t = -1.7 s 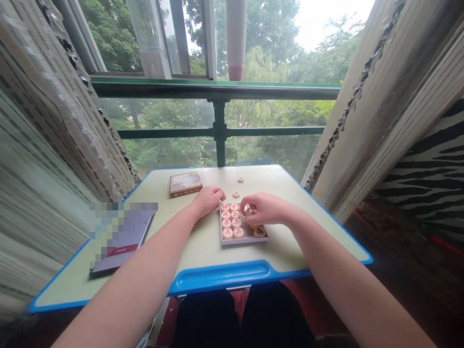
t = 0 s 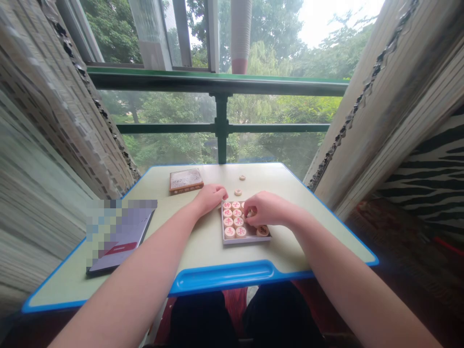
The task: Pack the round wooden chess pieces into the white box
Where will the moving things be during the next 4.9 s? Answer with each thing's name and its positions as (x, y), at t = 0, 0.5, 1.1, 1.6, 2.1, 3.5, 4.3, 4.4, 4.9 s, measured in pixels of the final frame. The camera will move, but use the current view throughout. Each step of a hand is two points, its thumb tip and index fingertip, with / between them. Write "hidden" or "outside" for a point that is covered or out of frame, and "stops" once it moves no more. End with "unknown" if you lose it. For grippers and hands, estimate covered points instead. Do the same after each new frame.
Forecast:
round wooden chess piece: hidden hidden (265, 198) (265, 196) (256, 210) (251, 218) stops
right hand: (250, 220)/(247, 217) (250, 219)/(246, 217) (268, 189)/(261, 184) (261, 202)/(255, 196) (257, 210)/(255, 206) (252, 227)/(252, 225) stops

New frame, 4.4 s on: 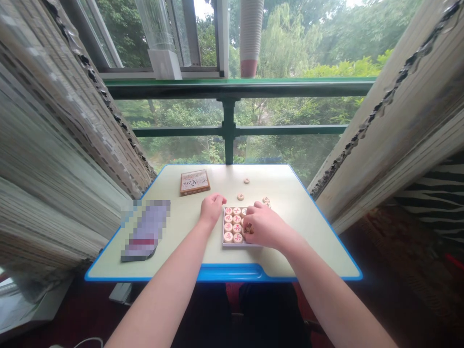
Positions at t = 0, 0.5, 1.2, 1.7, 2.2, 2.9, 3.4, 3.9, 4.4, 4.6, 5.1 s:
round wooden chess piece: hidden hidden (266, 206) (268, 205) (268, 206) (246, 217) (245, 217) hidden hidden hidden hidden
round wooden chess piece: hidden hidden (266, 200) (266, 200) (266, 200) (266, 200) (266, 200) (266, 200) (270, 215) (255, 223) (247, 225)
left hand: (221, 199)/(226, 202) (221, 199)/(226, 202) (221, 200)/(226, 204) (221, 200)/(226, 204) (221, 200)/(225, 204) (221, 200)/(226, 204) (221, 199)/(226, 203) (221, 202)/(226, 205) (219, 207)/(224, 207) (214, 208)/(222, 207) (216, 211)/(223, 211)
right hand: (247, 233)/(247, 232) (247, 233)/(248, 232) (269, 209)/(266, 206) (269, 208)/(267, 205) (269, 210)/(267, 208) (244, 224)/(247, 218) (245, 221)/(246, 216) (266, 202)/(266, 198) (268, 215)/(268, 213) (257, 227)/(256, 221) (245, 231)/(244, 226)

